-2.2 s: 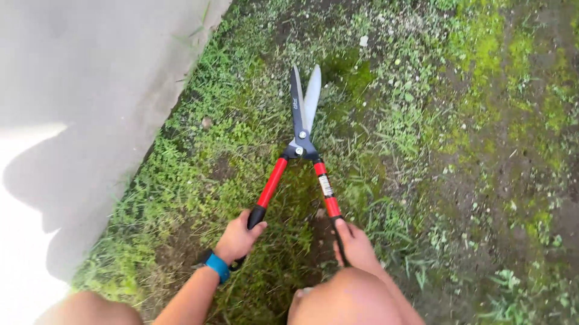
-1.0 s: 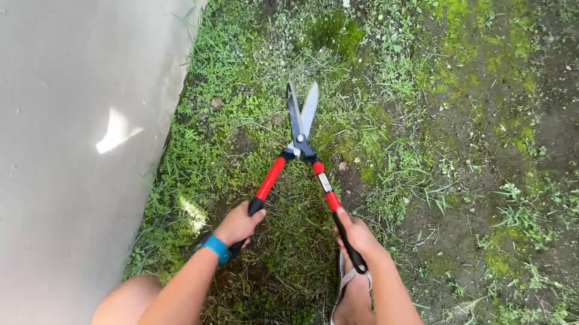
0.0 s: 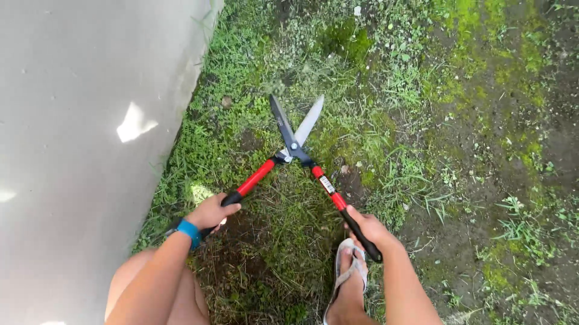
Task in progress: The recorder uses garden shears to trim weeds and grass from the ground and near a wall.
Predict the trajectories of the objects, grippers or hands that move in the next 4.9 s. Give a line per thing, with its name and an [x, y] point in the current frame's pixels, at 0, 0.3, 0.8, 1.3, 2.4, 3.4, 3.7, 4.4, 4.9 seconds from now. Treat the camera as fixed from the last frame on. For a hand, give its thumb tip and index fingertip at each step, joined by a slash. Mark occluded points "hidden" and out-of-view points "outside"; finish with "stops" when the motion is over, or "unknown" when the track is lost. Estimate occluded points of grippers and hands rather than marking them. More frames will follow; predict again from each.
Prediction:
red-handled garden shears: [292, 154] [276, 124] [264, 115] [250, 101] [232, 90] [230, 136] [230, 135] [231, 157] [264, 156]
left hand: [243, 206]/[235, 206] [254, 184]/[244, 185] [246, 178]/[237, 179] [244, 160]/[238, 164] [221, 147]/[213, 155] [195, 201]/[192, 202] [226, 202]/[220, 207] [195, 232]/[194, 230] [235, 227]/[226, 219]
right hand: [347, 204]/[345, 225] [298, 179]/[298, 199] [280, 169]/[282, 188] [274, 146]/[279, 164] [254, 136]/[257, 156] [291, 175]/[293, 196] [272, 175]/[277, 198] [300, 194]/[309, 217] [287, 221]/[284, 238]

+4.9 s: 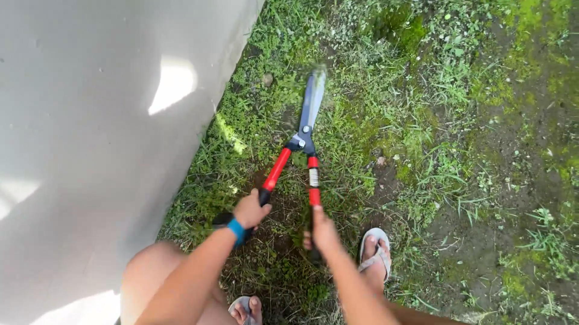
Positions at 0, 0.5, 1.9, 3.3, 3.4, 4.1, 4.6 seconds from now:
red-handled garden shears: [303, 140] [323, 154] [393, 155] [397, 176] [401, 175] [378, 179] [385, 162]
left hand: [266, 206]/[257, 197] [262, 199]/[254, 194] [335, 209]/[325, 206] [368, 241]/[354, 234] [355, 231]/[345, 225] [327, 236]/[316, 227] [333, 208]/[324, 201]
right hand: [321, 207]/[314, 222] [353, 225]/[345, 238] [417, 238]/[424, 252] [399, 247]/[402, 253] [422, 249]/[424, 255] [416, 249]/[421, 257] [411, 230]/[413, 235]

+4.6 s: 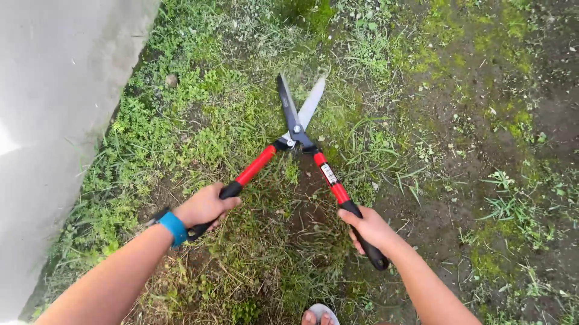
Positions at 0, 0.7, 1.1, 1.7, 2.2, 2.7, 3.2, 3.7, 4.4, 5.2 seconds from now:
red-handled garden shears: [296, 138] [324, 139] [341, 133] [359, 114] [364, 88] [364, 198] [369, 173] [378, 148] [367, 212] [407, 216]
left hand: [242, 201]/[237, 195] [262, 196]/[256, 192] [274, 179]/[268, 175] [293, 156]/[288, 155] [316, 137]/[307, 136] [280, 238]/[275, 227] [309, 236]/[302, 225] [329, 211]/[321, 201] [283, 252]/[281, 237] [327, 251]/[323, 235]
right hand: [340, 214]/[346, 220] [355, 220]/[358, 228] [369, 214]/[371, 224] [390, 188]/[396, 201] [373, 152]/[378, 168] [404, 304]/[407, 317] [378, 260]/[380, 272] [380, 223]/[380, 232] [374, 312]/[375, 320] [398, 309]/[396, 323]

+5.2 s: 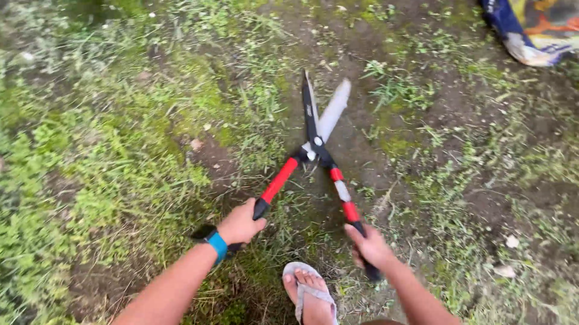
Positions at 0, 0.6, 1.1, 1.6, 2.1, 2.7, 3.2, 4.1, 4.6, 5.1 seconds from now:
red-handled garden shears: [316, 150] [361, 148] [381, 140] [369, 138] [288, 181] [270, 228] [257, 207] [273, 192] [224, 238] [188, 228]
left hand: [268, 222]/[259, 210] [289, 188]/[284, 180] [307, 179]/[305, 170] [305, 196]/[299, 186] [231, 270]/[224, 258] outside [281, 309]/[257, 295] [262, 287]/[251, 273] outside [239, 318]/[230, 309]
right hand: [347, 227]/[353, 237] [376, 230]/[376, 242] [396, 216]/[395, 228] [376, 220]/[376, 230] [353, 260]/[360, 272] [357, 288]/[362, 289] [308, 281]/[313, 282] [329, 255]/[335, 258] [317, 262]/[326, 261] [262, 278]/[272, 280]

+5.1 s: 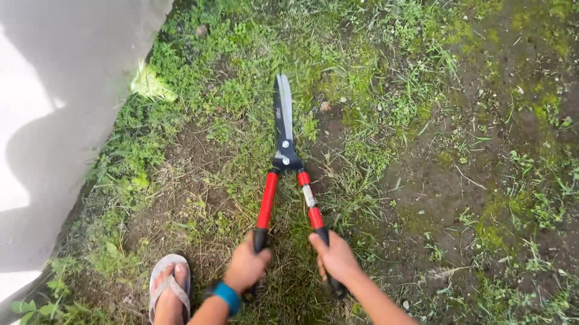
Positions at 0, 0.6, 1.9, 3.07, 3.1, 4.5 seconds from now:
red-handled garden shears: [286, 157] [265, 122] [231, 146] [207, 121] [206, 117] [159, 125]
left hand: [268, 253]/[263, 242] [254, 211]/[248, 201] [180, 226]/[183, 212] [152, 192]/[156, 181] [155, 190]/[160, 179] [127, 216]/[124, 208]
right hand: [311, 237]/[315, 246] [293, 193]/[299, 199] [249, 227]/[256, 237] [255, 183]/[266, 194] [249, 181]/[260, 191] [213, 186]/[226, 196]

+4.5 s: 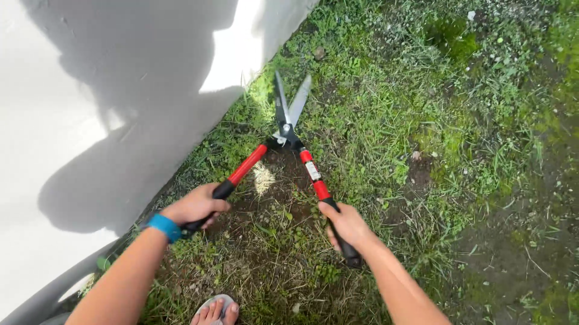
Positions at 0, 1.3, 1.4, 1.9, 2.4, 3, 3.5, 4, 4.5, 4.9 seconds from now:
red-handled garden shears: [285, 136] [267, 165] [272, 163] [278, 157] [279, 155] [282, 175] [305, 146] [297, 138] [284, 129] [286, 142]
left hand: [228, 210]/[224, 201] [239, 256]/[233, 242] [232, 256]/[225, 245] [248, 246]/[247, 231] [232, 236]/[230, 225] [218, 255]/[222, 240] [238, 215]/[236, 205] [262, 225]/[261, 210] [257, 205]/[254, 195] [233, 216]/[231, 206]
right hand: [321, 206]/[327, 218] [276, 242]/[280, 253] [301, 240]/[307, 253] [289, 231]/[292, 244] [333, 217]/[334, 230] [323, 253]/[326, 268] [344, 220]/[349, 237] [307, 212]/[310, 226] [292, 194]/[296, 205] [333, 206]/[336, 221]

